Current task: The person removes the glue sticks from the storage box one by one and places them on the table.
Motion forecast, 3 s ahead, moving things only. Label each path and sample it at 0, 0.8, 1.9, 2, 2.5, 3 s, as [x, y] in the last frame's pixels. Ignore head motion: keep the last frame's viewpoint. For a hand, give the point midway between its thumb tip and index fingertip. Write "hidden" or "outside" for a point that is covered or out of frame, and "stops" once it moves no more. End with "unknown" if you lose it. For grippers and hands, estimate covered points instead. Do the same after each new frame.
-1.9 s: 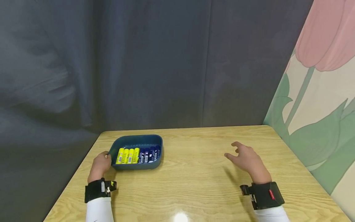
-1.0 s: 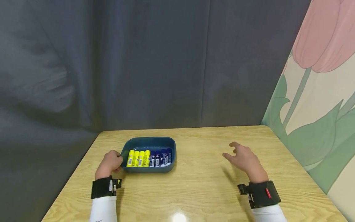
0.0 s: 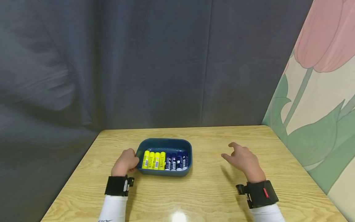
right hand: [230, 151] [211, 149] [195, 153] stops

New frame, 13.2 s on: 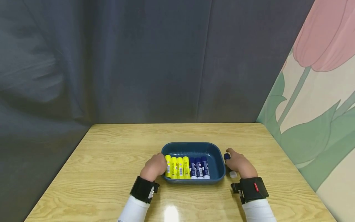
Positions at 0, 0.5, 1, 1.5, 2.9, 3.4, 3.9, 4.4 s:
right hand: [231, 156] [233, 156] [233, 156] [234, 155] [213, 152] [209, 155] [210, 159] [209, 160]

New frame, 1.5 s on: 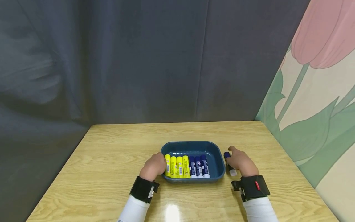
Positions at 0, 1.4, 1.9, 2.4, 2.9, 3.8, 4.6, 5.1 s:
right hand: [233, 154] [212, 151] [208, 154] [209, 158] [208, 159] stops

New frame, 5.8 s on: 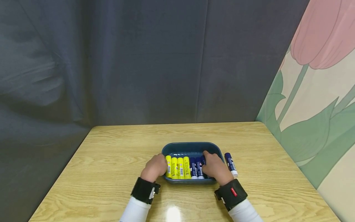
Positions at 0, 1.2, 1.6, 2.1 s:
blue glue stick: [204, 164] [205, 164] [206, 162] [210, 159]
right hand: [208, 159] [209, 159] [209, 157] [212, 152]

